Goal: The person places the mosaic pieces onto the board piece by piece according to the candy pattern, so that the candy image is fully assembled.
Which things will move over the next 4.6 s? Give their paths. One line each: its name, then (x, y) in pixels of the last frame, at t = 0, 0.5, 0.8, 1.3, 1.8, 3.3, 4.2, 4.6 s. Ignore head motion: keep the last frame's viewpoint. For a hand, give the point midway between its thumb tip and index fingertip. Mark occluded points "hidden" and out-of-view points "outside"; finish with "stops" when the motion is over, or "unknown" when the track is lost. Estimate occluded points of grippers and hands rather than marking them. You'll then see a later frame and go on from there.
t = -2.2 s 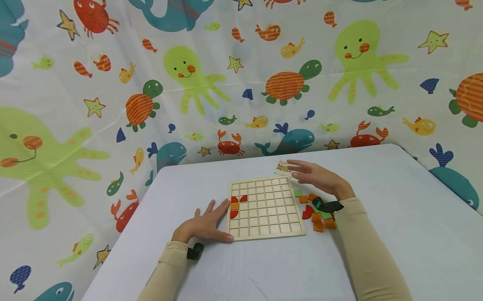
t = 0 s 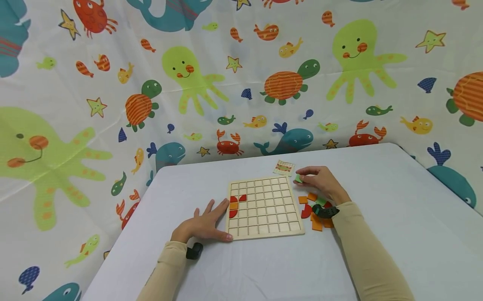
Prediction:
light green square tile: (298, 178) (281, 180) (268, 183) (253, 190) (245, 199) (242, 205) stops
right hand: (294, 176) (277, 179) (265, 181) (249, 189) (242, 197) (239, 202) (246, 175) (266, 160)

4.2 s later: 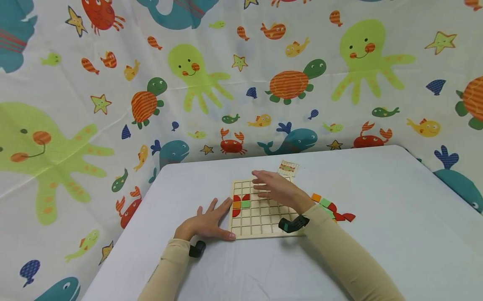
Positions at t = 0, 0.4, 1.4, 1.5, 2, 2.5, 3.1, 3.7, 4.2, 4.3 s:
red quarter-circle tile: (349, 217) (349, 217) (349, 217) (349, 217) (347, 216) (348, 207) (352, 197) (350, 190) (351, 181) (349, 181)
right hand: (250, 174) (271, 159) (329, 193) (334, 200) (340, 215) (341, 211) (343, 195) (346, 187) (344, 179) (344, 178)

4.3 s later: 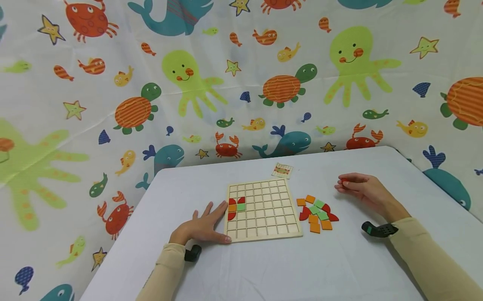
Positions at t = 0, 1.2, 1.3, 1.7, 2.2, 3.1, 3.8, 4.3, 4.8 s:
red quarter-circle tile: (342, 181) (287, 172) (284, 171) (271, 170) (258, 175) (240, 197) (238, 207) stops
right hand: (337, 179) (283, 172) (280, 171) (266, 170) (254, 174) (238, 198) (235, 206) stops

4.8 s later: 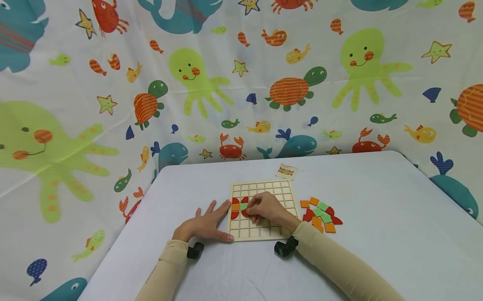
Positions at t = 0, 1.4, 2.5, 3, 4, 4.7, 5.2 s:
red quarter-circle tile: (245, 213) (251, 223) stops
orange square tile: (314, 201) (314, 201) (314, 201) (316, 203) (320, 188) hidden hidden
right hand: (243, 212) (255, 202) (302, 181) (312, 193) (318, 192) (318, 189) (305, 191)

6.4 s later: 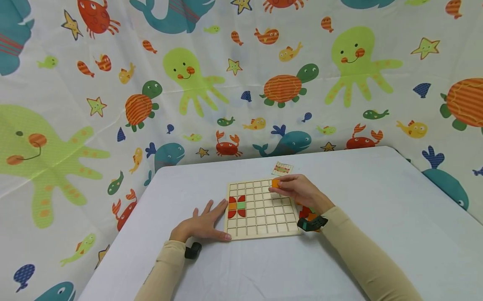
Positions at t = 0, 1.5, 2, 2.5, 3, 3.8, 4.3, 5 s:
orange square tile: (275, 183) (249, 191) (249, 195) stops
right hand: (274, 181) (248, 190) (248, 193) (247, 195) (246, 197) (245, 198) (246, 198) (253, 194)

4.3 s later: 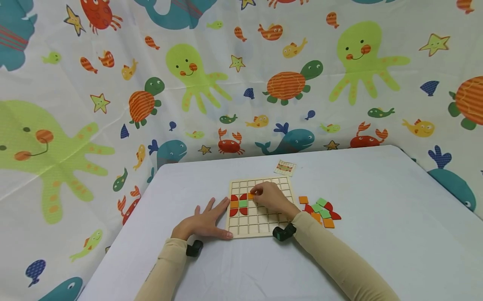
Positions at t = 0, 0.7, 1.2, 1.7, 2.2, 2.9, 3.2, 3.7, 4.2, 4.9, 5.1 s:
light green square tile: (321, 201) (321, 201) (321, 201) (321, 201) (320, 201) (318, 196) (319, 193) (321, 188) (323, 184) stops
right hand: (248, 197) (255, 193) (286, 185) (314, 197) (318, 201) (316, 198) (316, 196) (316, 192) (316, 188) stops

